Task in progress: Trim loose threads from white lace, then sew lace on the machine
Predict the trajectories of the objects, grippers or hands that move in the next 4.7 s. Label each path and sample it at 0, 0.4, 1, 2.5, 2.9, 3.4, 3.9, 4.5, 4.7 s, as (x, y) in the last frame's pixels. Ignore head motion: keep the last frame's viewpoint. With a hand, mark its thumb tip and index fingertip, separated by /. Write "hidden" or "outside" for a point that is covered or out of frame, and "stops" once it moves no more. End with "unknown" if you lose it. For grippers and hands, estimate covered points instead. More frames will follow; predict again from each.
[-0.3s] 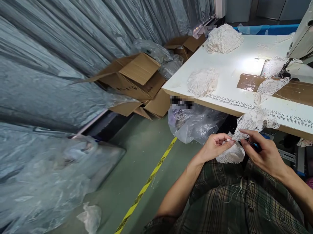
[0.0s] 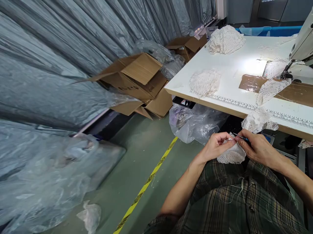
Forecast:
blue-handled thread snips: (243, 138) (247, 138) (237, 140) (249, 154) (252, 155) (241, 142) (242, 142) (250, 149) (257, 142)
stack of white lace pieces: (232, 153) (232, 153) (227, 153) (230, 150) (233, 158) (231, 154) (229, 154) (240, 148) (240, 148)
chain of sewn white lace pieces: (262, 107) (262, 107) (258, 107) (262, 98) (259, 105) (259, 103) (259, 103) (259, 106) (273, 99)
left hand: (239, 143)/(235, 146) (236, 141)/(233, 144) (233, 141)/(230, 144) (233, 136)/(238, 127) (240, 146)/(236, 146) (237, 143)/(235, 144) (237, 143)/(234, 146) (243, 131)/(241, 134) (244, 152)/(245, 156)
right hand: (237, 139)/(235, 141) (238, 139)/(236, 137) (233, 138)/(239, 148) (237, 150)/(237, 155) (243, 153)/(242, 159) (238, 138)/(241, 149) (236, 144)/(239, 151) (242, 146)/(241, 146) (245, 138)/(248, 135)

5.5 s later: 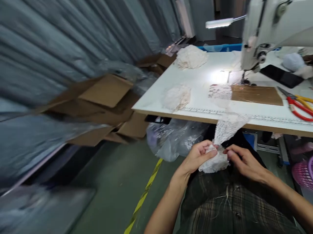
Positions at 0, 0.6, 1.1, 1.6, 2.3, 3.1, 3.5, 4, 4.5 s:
blue-handled thread snips: (230, 153) (217, 147) (217, 148) (228, 153) (233, 151) (220, 149) (219, 150) (224, 157) (230, 136)
stack of white lace pieces: (214, 161) (208, 162) (208, 163) (209, 162) (210, 162) (211, 164) (211, 164) (211, 167) (210, 163)
chain of sewn white lace pieces: (226, 115) (223, 114) (225, 110) (225, 110) (222, 111) (220, 114) stops
left hand: (218, 152)/(216, 150) (213, 149)/(215, 152) (213, 149)/(213, 153) (215, 134)/(213, 127) (218, 152)/(217, 140) (217, 151)/(218, 153) (216, 151)/(217, 152) (213, 148)/(214, 149) (209, 142)/(210, 137)
right hand: (226, 152)/(225, 160) (212, 145)/(220, 155) (213, 146)/(220, 155) (219, 153)/(223, 156) (222, 150)/(222, 151) (216, 146)/(226, 156) (215, 147)/(224, 156) (213, 163)/(221, 163) (216, 136)/(224, 140)

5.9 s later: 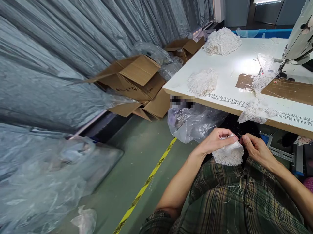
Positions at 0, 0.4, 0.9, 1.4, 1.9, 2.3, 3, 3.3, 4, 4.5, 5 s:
blue-handled thread snips: (242, 140) (248, 149) (262, 148) (255, 155) (247, 146) (244, 139) (244, 148) (248, 148) (266, 141) (258, 138) (254, 161)
stack of white lace pieces: (228, 153) (227, 152) (231, 152) (232, 154) (232, 154) (231, 154) (228, 155) (227, 152) (229, 147) (233, 148) (232, 158)
chain of sewn white lace pieces: (257, 100) (257, 100) (263, 107) (260, 104) (259, 104) (259, 103) (259, 100) (259, 100) (252, 106) (254, 105) (250, 106)
left hand: (240, 140)/(236, 142) (235, 129)/(235, 123) (241, 150)/(233, 154) (243, 147)/(244, 133) (242, 141)/(239, 142) (242, 140)/(238, 142) (238, 141)/(236, 143) (240, 127)/(241, 125) (233, 158)/(230, 162) (249, 159)/(240, 150) (245, 149)/(245, 148)
right hand: (240, 136)/(243, 147) (240, 148)/(241, 150) (249, 144)/(250, 145) (245, 152)/(240, 155) (249, 141)/(247, 151) (243, 134)/(243, 145) (234, 149)/(239, 153) (239, 147)/(241, 149) (251, 137)/(253, 143) (248, 135)/(249, 141) (242, 157)/(239, 159)

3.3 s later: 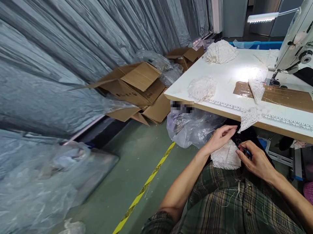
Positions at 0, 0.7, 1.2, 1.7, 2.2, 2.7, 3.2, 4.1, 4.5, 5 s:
blue-handled thread snips: (246, 151) (262, 144) (255, 141) (252, 163) (240, 149) (240, 149) (259, 143) (247, 170) (237, 147) (236, 146)
stack of white lace pieces: (226, 155) (228, 151) (232, 151) (230, 161) (228, 159) (228, 159) (229, 157) (227, 161) (227, 159) (226, 159)
chain of sewn white lace pieces: (255, 105) (248, 111) (250, 110) (247, 111) (244, 111) (246, 106) (246, 106) (242, 109) (242, 109) (244, 106)
left hand: (237, 131)/(239, 130) (232, 161)/(229, 165) (246, 162)/(239, 154) (243, 152)/(243, 151) (239, 149)/(237, 150) (240, 147)/(236, 151) (232, 147)/(232, 136) (235, 154)/(236, 149) (235, 148)/(234, 150) (235, 147)/(232, 151)
right hand: (238, 150)/(239, 153) (248, 141)/(251, 147) (245, 138)/(247, 144) (240, 160)/(237, 162) (238, 145)/(242, 158) (238, 143)/(240, 155) (244, 140)/(250, 140) (232, 171)/(233, 173) (235, 144)/(240, 156) (233, 143)/(239, 155)

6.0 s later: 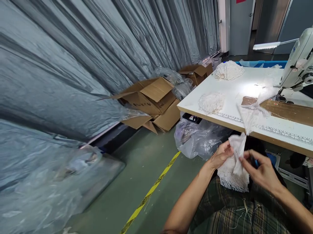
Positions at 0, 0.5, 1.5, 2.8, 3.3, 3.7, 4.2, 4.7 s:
blue-handled thread snips: (254, 162) (259, 177) (240, 163) (253, 147) (246, 199) (260, 165) (252, 179) (256, 183)
chain of sewn white lace pieces: (249, 120) (250, 125) (249, 125) (254, 119) (262, 129) (261, 127) stops
left hand: (233, 150)/(242, 143) (241, 168)/(242, 165) (239, 163)/(237, 168) (235, 158)/(236, 152) (243, 153)/(248, 156) (244, 165)/(249, 160) (245, 165)/(246, 163) (249, 168)/(244, 165)
right hand: (241, 157)/(240, 163) (246, 175)/(243, 178) (238, 159)/(239, 171) (243, 143)/(245, 141) (243, 194)/(244, 198) (246, 167)/(247, 162) (240, 179)/(239, 181) (245, 181)/(239, 181)

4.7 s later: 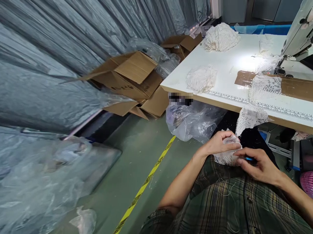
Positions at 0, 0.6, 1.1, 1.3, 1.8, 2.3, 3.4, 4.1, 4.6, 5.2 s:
blue-handled thread snips: (247, 159) (236, 138) (235, 138) (240, 144) (254, 138) (252, 147) (238, 141) (241, 145) (243, 138) (238, 135)
chain of sewn white lace pieces: (259, 104) (256, 104) (256, 101) (256, 101) (257, 101) (260, 97) (255, 101) stops
left hand: (241, 146)/(237, 144) (233, 138)/(232, 141) (234, 138)/(231, 143) (234, 137)/(233, 141) (235, 121)/(233, 121) (237, 136)/(238, 125) (233, 140)/(232, 143) (228, 134)/(230, 132) (226, 134)/(226, 134) (231, 137)/(228, 139)
right hand: (237, 158)/(232, 158) (233, 135)/(236, 145) (232, 136)/(236, 146) (230, 145)/(235, 150) (241, 136)/(245, 139) (240, 144)/(237, 145) (236, 136)/(237, 147) (232, 146)/(238, 148) (236, 138)/(238, 141) (228, 135)/(226, 136)

